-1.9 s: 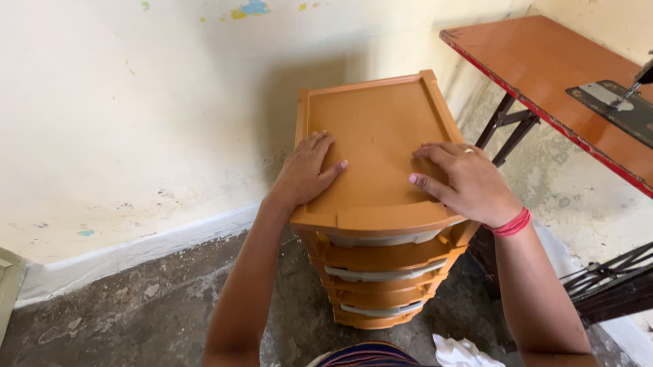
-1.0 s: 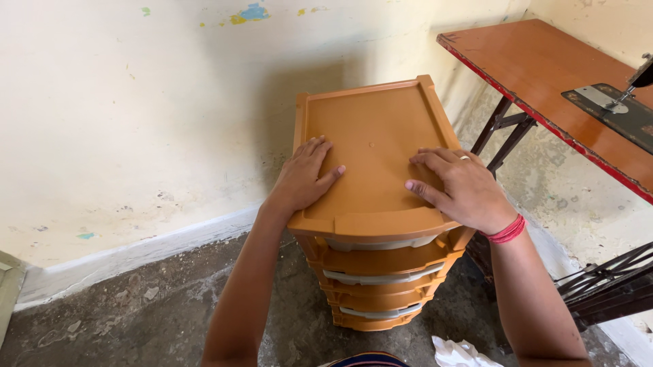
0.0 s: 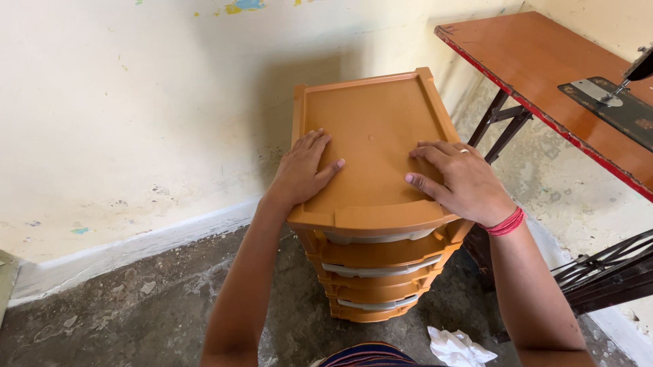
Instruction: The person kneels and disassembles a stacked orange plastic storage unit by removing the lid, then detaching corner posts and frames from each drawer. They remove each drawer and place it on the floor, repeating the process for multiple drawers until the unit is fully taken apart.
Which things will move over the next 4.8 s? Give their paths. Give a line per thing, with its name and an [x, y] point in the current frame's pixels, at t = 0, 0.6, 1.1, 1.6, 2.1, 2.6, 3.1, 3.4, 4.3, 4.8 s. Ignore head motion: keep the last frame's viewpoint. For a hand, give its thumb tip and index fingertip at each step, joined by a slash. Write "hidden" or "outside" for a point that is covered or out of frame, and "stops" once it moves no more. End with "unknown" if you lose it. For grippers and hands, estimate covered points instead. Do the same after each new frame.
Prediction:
orange plastic lid: [369, 146] [369, 146] [369, 146] [369, 146] [369, 146] [377, 150] [382, 147] [383, 147] [388, 144] [384, 148]
left hand: [340, 162]/[325, 134] [340, 163]/[325, 135] [341, 163]/[326, 135] [340, 163]/[326, 137] [317, 140]/[295, 122] [342, 238]/[291, 176] [348, 240]/[296, 173] [350, 241]/[295, 175] [342, 231]/[314, 187] [332, 234]/[328, 204]
right hand: [409, 176]/[415, 155] [411, 166]/[440, 115] [410, 175]/[419, 151] [412, 177]/[420, 154] [382, 236]/[378, 180] [378, 248]/[387, 207] [384, 242]/[398, 206] [388, 241]/[400, 204] [342, 233]/[334, 193] [332, 220]/[331, 200]

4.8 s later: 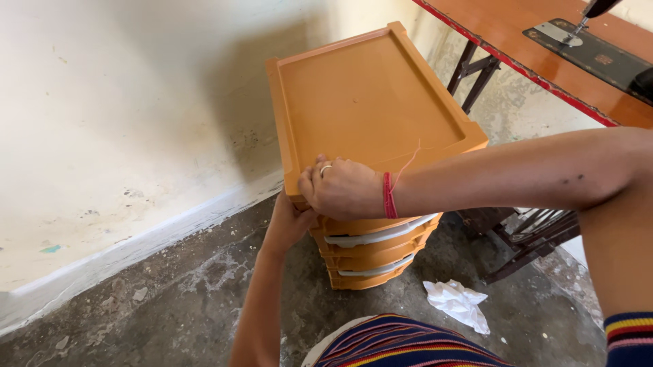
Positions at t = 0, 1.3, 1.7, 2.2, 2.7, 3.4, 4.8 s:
orange plastic lid: [362, 112] [375, 102] [376, 102] [373, 92] [357, 74] [367, 80] outside
grey drawer with clear boxes inside: [377, 191] [377, 191] [377, 191] [377, 191] [384, 165] [385, 174] [363, 123]
left hand: [322, 205]/[314, 176] [366, 175]/[353, 129] [409, 152]/[407, 153] [399, 131]/[399, 129] [388, 109]/[380, 95] [403, 131]/[399, 116] [407, 188]/[404, 180]
right hand: [321, 190]/[317, 171] [460, 165]/[506, 116] [463, 153]/[469, 130] [463, 156]/[459, 145] [405, 191]/[411, 173] [457, 156]/[490, 136] outside

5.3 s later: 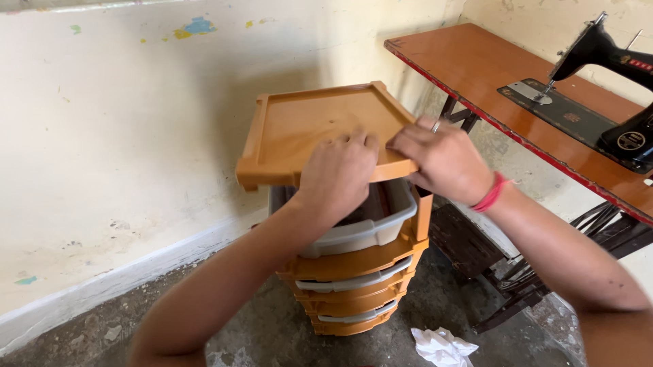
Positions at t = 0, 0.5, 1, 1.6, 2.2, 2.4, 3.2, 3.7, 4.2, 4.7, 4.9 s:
orange plastic lid: [326, 131] [325, 143] [317, 62] [286, 135] [194, 226] [204, 263] [254, 332] stops
grey drawer with clear boxes inside: [352, 219] [352, 219] [352, 219] [352, 219] [304, 177] [307, 180] [309, 215] [326, 232] [220, 340] outside outside
left hand: [357, 170]/[365, 152] [341, 182]/[340, 184] [330, 129]/[331, 127] [290, 178]/[292, 168] [207, 251]/[206, 236] [215, 272]/[215, 262] [257, 298]/[250, 288] [332, 259]/[270, 213] outside outside outside
right hand: [401, 176]/[398, 151] [350, 116]/[351, 100] [364, 123]/[365, 113] [376, 184]/[377, 147] [355, 251]/[342, 224] [370, 257]/[354, 231] [351, 235]/[355, 217] [368, 236]/[375, 225] [342, 360]/[335, 356] [325, 353]/[318, 330] [339, 323]/[335, 295]

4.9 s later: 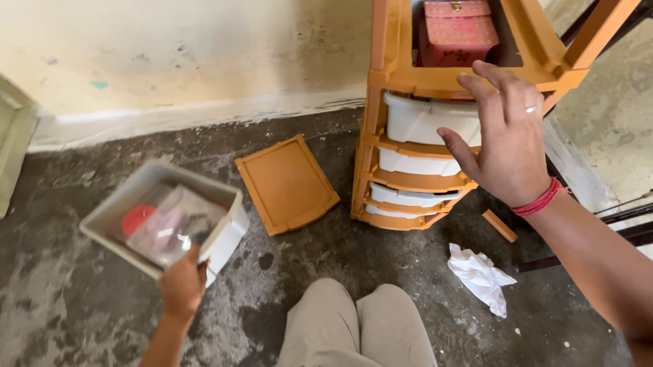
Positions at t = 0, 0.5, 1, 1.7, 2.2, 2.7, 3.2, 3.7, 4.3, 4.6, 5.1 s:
grey drawer with clear boxes inside: [166, 224] [194, 235] [202, 225] stops
short orange plastic post: [500, 225] [500, 225] [500, 225] [500, 225] [500, 225] [500, 239] [497, 241] [497, 241] [499, 292] [511, 317] [511, 317]
crumpled white cloth: [480, 276] [480, 276] [480, 276] [480, 276] [480, 276] [480, 276] [509, 291] [548, 348] stops
orange plastic corner post: [600, 31] [600, 31] [600, 31] [600, 31] [600, 31] [600, 31] [600, 31] [600, 31] [600, 31] [600, 31] outside
left hand: [208, 259]/[198, 250] [239, 264]/[237, 252] [292, 205]/[283, 182] [651, 206]/outside [520, 255]/[563, 246] [498, 266]/[525, 256] [480, 279]/[501, 263] [473, 281]/[497, 266] [459, 258]/[479, 244] [478, 211]/[500, 185] [552, 121]/[566, 52]
right hand: [444, 132]/[466, 79] [420, 126]/[435, 81] [474, 141]/[498, 93] [649, 205]/outside [531, 250]/[556, 231] [482, 252]/[508, 242] [466, 263]/[485, 255] [497, 269]/[517, 257] [480, 295]/[504, 291] [545, 232]/[581, 223] [605, 1]/[612, 2]

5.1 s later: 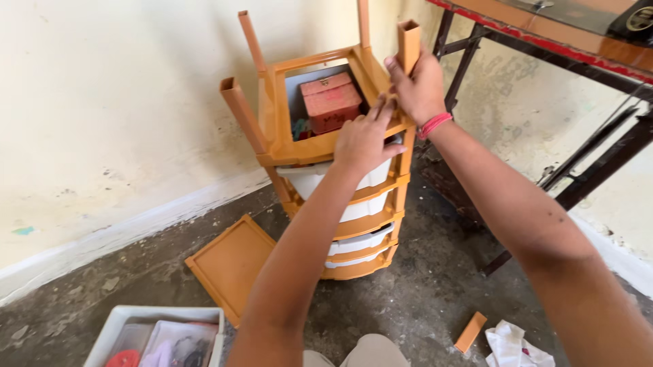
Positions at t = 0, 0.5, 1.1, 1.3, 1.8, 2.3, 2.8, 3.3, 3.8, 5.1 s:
orange stacked storage unit: [337, 168] [337, 168] [337, 168] [337, 168] [337, 168] [327, 168] [355, 159] [391, 175] [387, 176] [390, 187]
orange plastic corner post: [408, 56] [399, 18] [324, 130] [325, 133] [330, 132] [330, 145] [430, 143] [457, 191] [600, 112] [404, 160]
orange plastic corner post: [244, 115] [244, 115] [217, 105] [220, 103] [216, 104] [242, 120] [371, 150] [474, 154] [601, 101] [414, 177]
orange plastic corner post: [252, 43] [252, 43] [252, 43] [252, 43] [252, 43] [252, 43] [252, 43] [252, 43] [252, 43] [287, 93]
left hand: [402, 153]/[388, 100] [375, 129]/[356, 91] [229, 89]/[223, 93] [231, 86]/[221, 85] [226, 79]/[230, 97] [273, 135]/[264, 141] [381, 163]/[354, 152] [410, 210]/[415, 144] [407, 193]/[418, 153] [309, 107]/[289, 105]
right hand: [387, 64]/[396, 61] [380, 30]/[389, 6] [325, 144]/[335, 128] [326, 145]/[332, 127] [330, 143]/[333, 127] [334, 155]/[321, 132] [424, 153]/[426, 134] [424, 175]/[439, 167] [519, 107]/[526, 87] [404, 179]/[407, 147]

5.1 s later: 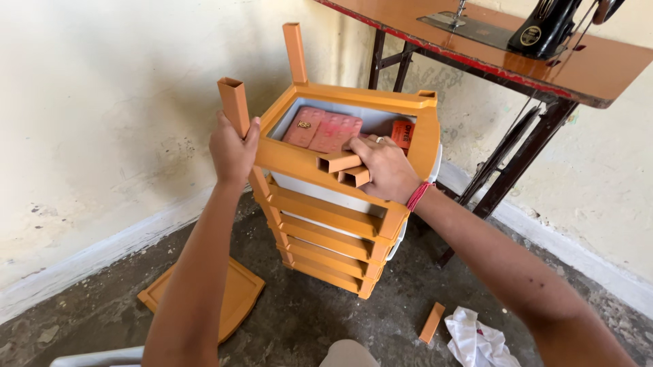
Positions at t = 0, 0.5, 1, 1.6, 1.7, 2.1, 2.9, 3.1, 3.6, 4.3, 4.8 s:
orange stacked storage unit: [342, 189] [334, 187] [328, 193] [323, 199] stops
orange plastic corner post: [349, 161] [347, 184] [302, 161] [201, 93] [187, 107] [286, 163] [436, 307] [425, 313] [437, 325] [378, 285] [378, 285]
orange plastic corner post: [360, 175] [365, 193] [323, 171] [212, 83] [203, 100] [299, 149] [442, 318] [432, 316] [442, 324] [406, 299] [406, 299]
orange plastic corner post: [236, 109] [231, 132] [231, 146] [248, 103] [249, 120] [329, 198] [455, 305] [441, 306] [444, 307] [414, 297] [414, 297]
orange plastic corner post: [296, 53] [296, 53] [296, 53] [296, 53] [296, 53] [296, 53] [296, 53] [296, 53] [296, 53] [296, 53] [227, 73]
left hand: [259, 121]/[238, 121] [253, 148]/[239, 146] [258, 168]/[246, 160] [254, 168]/[242, 173] [252, 165]/[241, 171] [276, 154]/[294, 147] [441, 357]/[455, 330] [432, 357]/[444, 332] [378, 320]/[387, 303] [277, 149]/[242, 119] [277, 161]/[242, 121]
right hand: [351, 179]/[350, 150] [356, 196]/[346, 165] [309, 191]/[296, 151] [206, 97]/[210, 90] [197, 93]/[191, 77] [303, 206]/[292, 189] [421, 313]/[439, 304] [417, 323]/[432, 310] [424, 305]/[436, 285] [263, 105]/[272, 72] [248, 90]/[256, 88]

